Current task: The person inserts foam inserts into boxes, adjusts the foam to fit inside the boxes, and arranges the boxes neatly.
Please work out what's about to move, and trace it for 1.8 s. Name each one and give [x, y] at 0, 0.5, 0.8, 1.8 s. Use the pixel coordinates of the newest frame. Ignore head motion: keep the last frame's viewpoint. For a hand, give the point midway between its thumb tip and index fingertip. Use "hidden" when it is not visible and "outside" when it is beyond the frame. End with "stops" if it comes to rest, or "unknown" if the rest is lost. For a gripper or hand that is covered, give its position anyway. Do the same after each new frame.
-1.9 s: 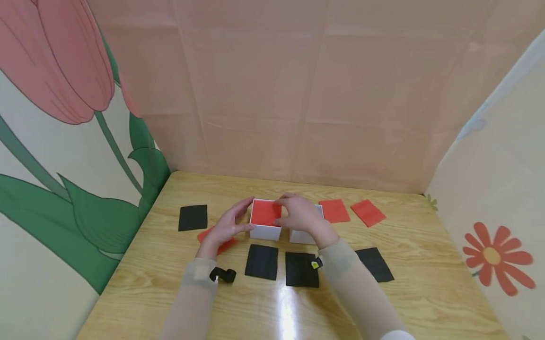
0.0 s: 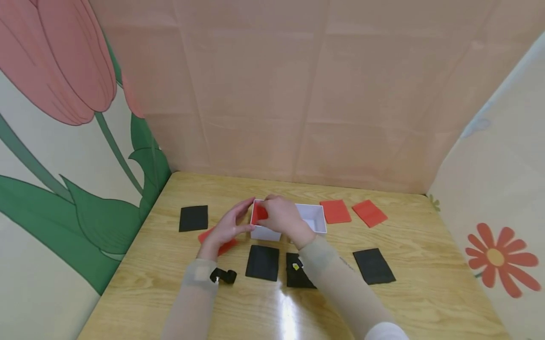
right hand: [267, 216] [270, 216] [277, 217] [278, 221]

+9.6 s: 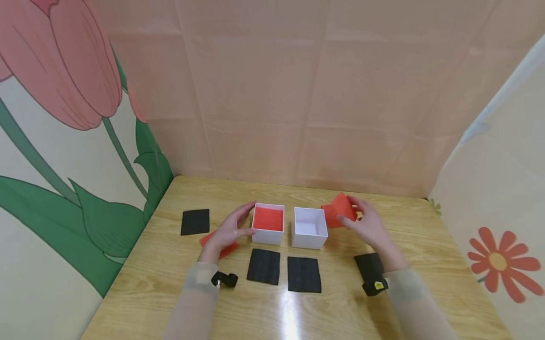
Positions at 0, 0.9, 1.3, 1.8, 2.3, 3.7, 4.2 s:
red foam square: [344, 209] [294, 214] [274, 216] [269, 216] stops
right hand: [353, 206] [303, 216] [282, 217] [277, 218] [276, 218] [288, 214] [289, 218]

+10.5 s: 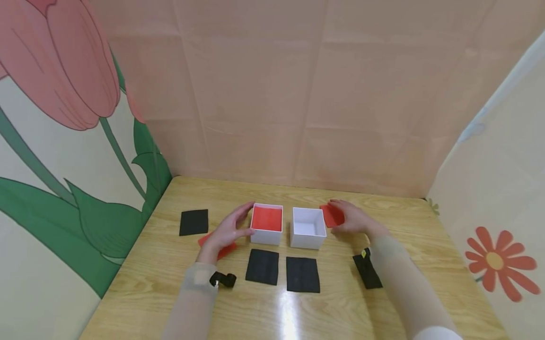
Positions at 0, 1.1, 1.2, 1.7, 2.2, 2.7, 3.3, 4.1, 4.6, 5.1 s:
red foam square: [333, 215] [335, 217] [335, 217] [335, 218] [337, 220] [340, 222] [342, 216] [314, 215] [297, 217] [286, 219]
right hand: [340, 216] [343, 219] [344, 219] [344, 221] [346, 222] [349, 223] [352, 218] [325, 217] [308, 219] [296, 221]

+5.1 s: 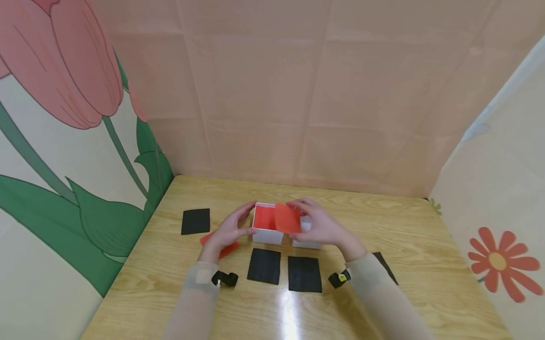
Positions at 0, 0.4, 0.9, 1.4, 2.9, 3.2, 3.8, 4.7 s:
red foam square: [288, 218] [280, 218] [272, 216] [269, 215] [268, 215] stops
right hand: [298, 221] [291, 220] [283, 218] [279, 216] [276, 212] [271, 214] [269, 216] [270, 218]

